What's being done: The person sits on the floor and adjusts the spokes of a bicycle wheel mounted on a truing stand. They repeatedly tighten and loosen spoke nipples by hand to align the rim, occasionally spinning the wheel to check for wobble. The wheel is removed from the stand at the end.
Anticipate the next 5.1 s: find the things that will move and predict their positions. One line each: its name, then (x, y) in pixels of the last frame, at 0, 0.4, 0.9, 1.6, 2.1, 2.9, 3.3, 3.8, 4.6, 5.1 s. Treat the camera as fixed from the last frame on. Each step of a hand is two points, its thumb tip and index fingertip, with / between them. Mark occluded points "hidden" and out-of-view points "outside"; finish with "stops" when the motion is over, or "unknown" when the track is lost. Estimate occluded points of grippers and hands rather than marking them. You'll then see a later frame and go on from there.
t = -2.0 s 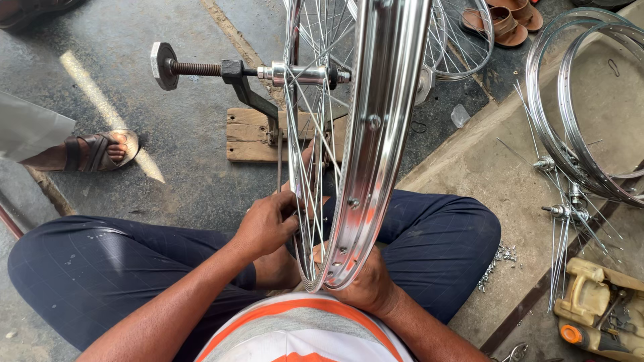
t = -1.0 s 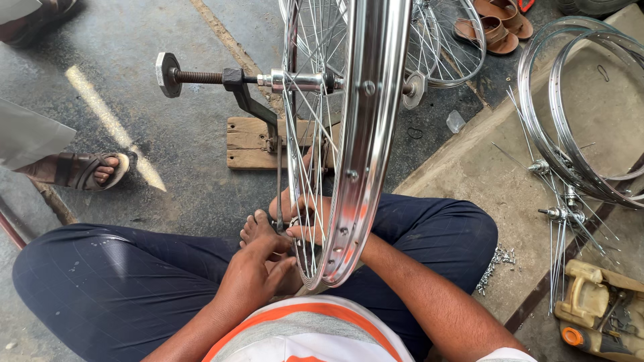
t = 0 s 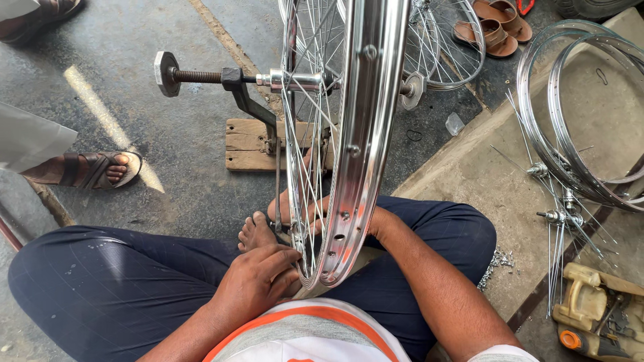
chrome spoked bicycle wheel: (342, 126) (341, 130) (346, 130) (345, 128) (335, 122) (343, 123) (350, 125) (349, 126) (355, 130) (353, 130)
small round metal spoke wrench: (299, 235) (301, 257) (300, 239) (304, 258) (300, 267) (297, 232) (273, 222) (289, 209) (294, 211) (299, 236)
left hand: (298, 276)/(296, 256) (301, 289)/(301, 269) (296, 288)/(296, 271) (309, 307)/(301, 284) (312, 311)/(298, 291) (299, 243)/(297, 225) (274, 232)/(274, 215) (293, 215)/(289, 199) (295, 220)/(294, 204) (299, 233)/(305, 218)
right hand: (321, 223)/(308, 211) (308, 255)/(283, 242) (298, 258)/(291, 249) (315, 259)/(282, 240) (320, 259)/(283, 248) (316, 267)/(314, 245) (311, 264)/(313, 256) (313, 285)/(317, 269) (327, 298)/(323, 278) (309, 225)/(305, 219)

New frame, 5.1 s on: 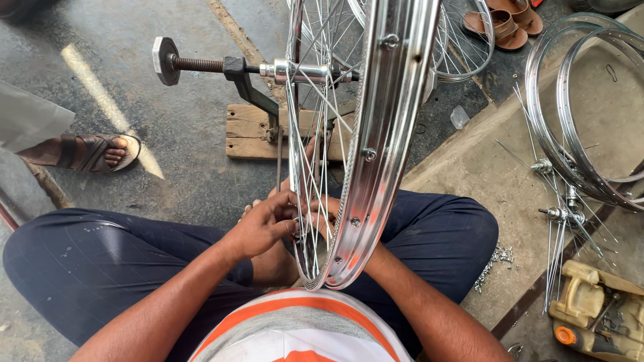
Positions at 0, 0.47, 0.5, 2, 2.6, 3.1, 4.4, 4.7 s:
small round metal spoke wrench: (297, 227) (299, 218) (299, 216) (296, 231) (297, 242) (304, 263) (291, 220) (306, 199)
left hand: (297, 225)/(304, 210) (281, 235)/(279, 219) (279, 238)/(277, 223) (293, 272)/(295, 255) (299, 288)/(295, 269) (311, 307)/(298, 288) (292, 267)/(294, 250) (296, 274)/(297, 254)
right hand: (308, 216)/(303, 210) (289, 228)/(299, 211) (289, 226)/(299, 210) (296, 235)/(290, 220) (303, 238)/(279, 221) (323, 259)/(288, 241) (296, 211)/(288, 204) (309, 198)/(304, 191)

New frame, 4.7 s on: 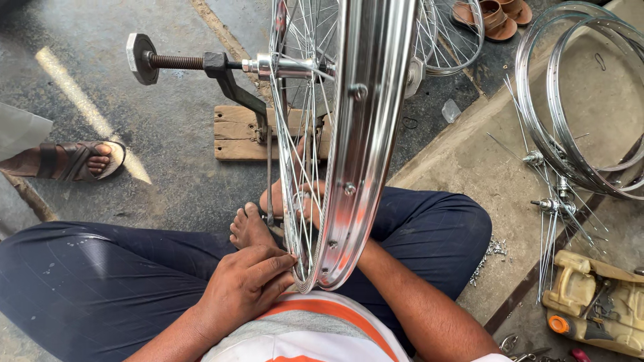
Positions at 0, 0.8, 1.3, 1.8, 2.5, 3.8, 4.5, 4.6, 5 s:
small round metal spoke wrench: (301, 201) hidden hidden hidden (293, 213) (292, 229) (304, 191) (304, 193) (302, 201)
left hand: (292, 279)/(293, 259) (301, 294)/(298, 268) (303, 299)/(299, 272) (288, 266)/(289, 243) (288, 266)/(290, 244) (288, 266)/(289, 248) (287, 260)/(288, 238) stops
right hand: (304, 201)/(299, 194) (298, 205)/(297, 195) (293, 212)/(294, 201) (291, 215)/(291, 203) (299, 198)/(293, 192) (282, 215)/(279, 205) (303, 198)/(298, 190) (301, 210)/(296, 201) (298, 220)/(292, 213)

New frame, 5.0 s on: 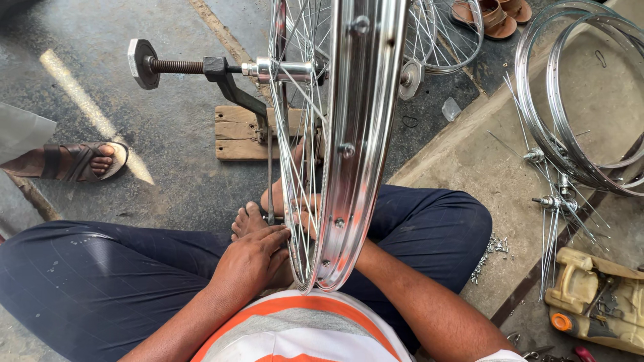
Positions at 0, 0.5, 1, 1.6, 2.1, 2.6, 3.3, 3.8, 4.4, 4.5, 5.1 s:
chrome spoked bicycle wheel: (335, 121) (330, 122) (337, 118) (327, 121) (321, 118) (331, 120) (333, 117) (320, 110) (331, 109) (329, 109) (336, 115)
small round metal spoke wrench: (302, 200) (299, 211) (297, 222) hidden hidden hidden hidden hidden hidden hidden hidden
left hand: (285, 255)/(286, 233) (286, 257)/(288, 234) (273, 232)/(278, 220) (299, 233)/(304, 223) (292, 222)/(294, 190) (307, 250)/(312, 236) (280, 254)/(281, 239) (285, 260)/(283, 248) (287, 64)/(317, 16) (293, 62)/(329, 17) (255, 155)/(254, 120)
right hand: (298, 220)/(292, 212) (296, 224)/(289, 217) (308, 219)/(294, 218) (312, 267)/(310, 258) (311, 269)/(305, 259) (312, 289)/(314, 274) (288, 238)/(280, 234) (346, 145)/(345, 142) (343, 93)/(347, 101) (345, 90)/(349, 104) (342, 93)/(351, 109)

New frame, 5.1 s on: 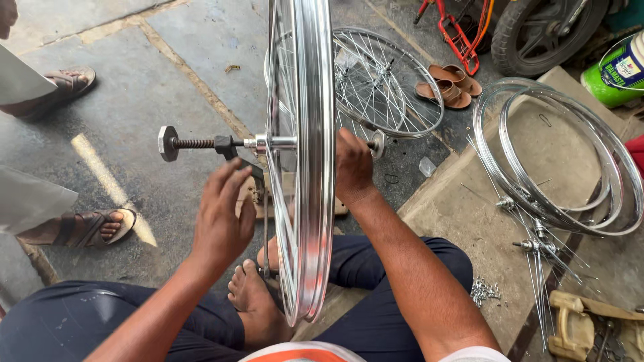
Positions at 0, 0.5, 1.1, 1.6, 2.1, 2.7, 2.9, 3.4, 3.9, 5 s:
chrome spoked bicycle wheel: (302, 151) (302, 151) (302, 151) (302, 151) (302, 151) (302, 151) (302, 151) (302, 151) (302, 151) (308, 163)
left hand: (244, 195)/(242, 165) (241, 141)/(241, 145) (238, 194)/(231, 179) (256, 244)/(253, 264) (259, 252)/(255, 261) (255, 248)/(252, 251) (260, 253)/(259, 251) (255, 246)/(252, 248) (281, 299)/(280, 282) (283, 302)/(280, 282)
right hand: (319, 138)/(328, 151) (321, 140)/(330, 146) (334, 181)/(338, 182) (315, 241)/(310, 235) (319, 233)/(305, 235) stops

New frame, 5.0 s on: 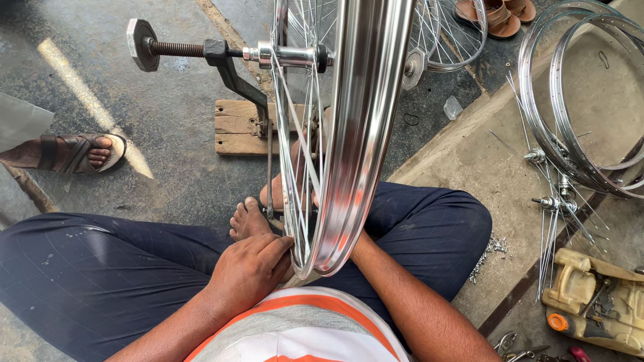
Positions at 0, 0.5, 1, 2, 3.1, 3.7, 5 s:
chrome spoked bicycle wheel: (337, 113) (338, 113) (339, 114) (342, 112) (347, 113) (350, 114) (342, 114)
left hand: (291, 261)/(289, 242) (292, 263)/(288, 243) (304, 293)/(292, 258) (288, 260)/(287, 240) (289, 264)/(289, 242) (291, 264)/(290, 244) (296, 234)/(299, 222)
right hand: (329, 190)/(312, 194) (331, 190)/(314, 194) (337, 189)/(319, 193) (343, 190)/(328, 186) (294, 201)/(290, 190) (291, 209)/(291, 194) (312, 265)/(306, 254)

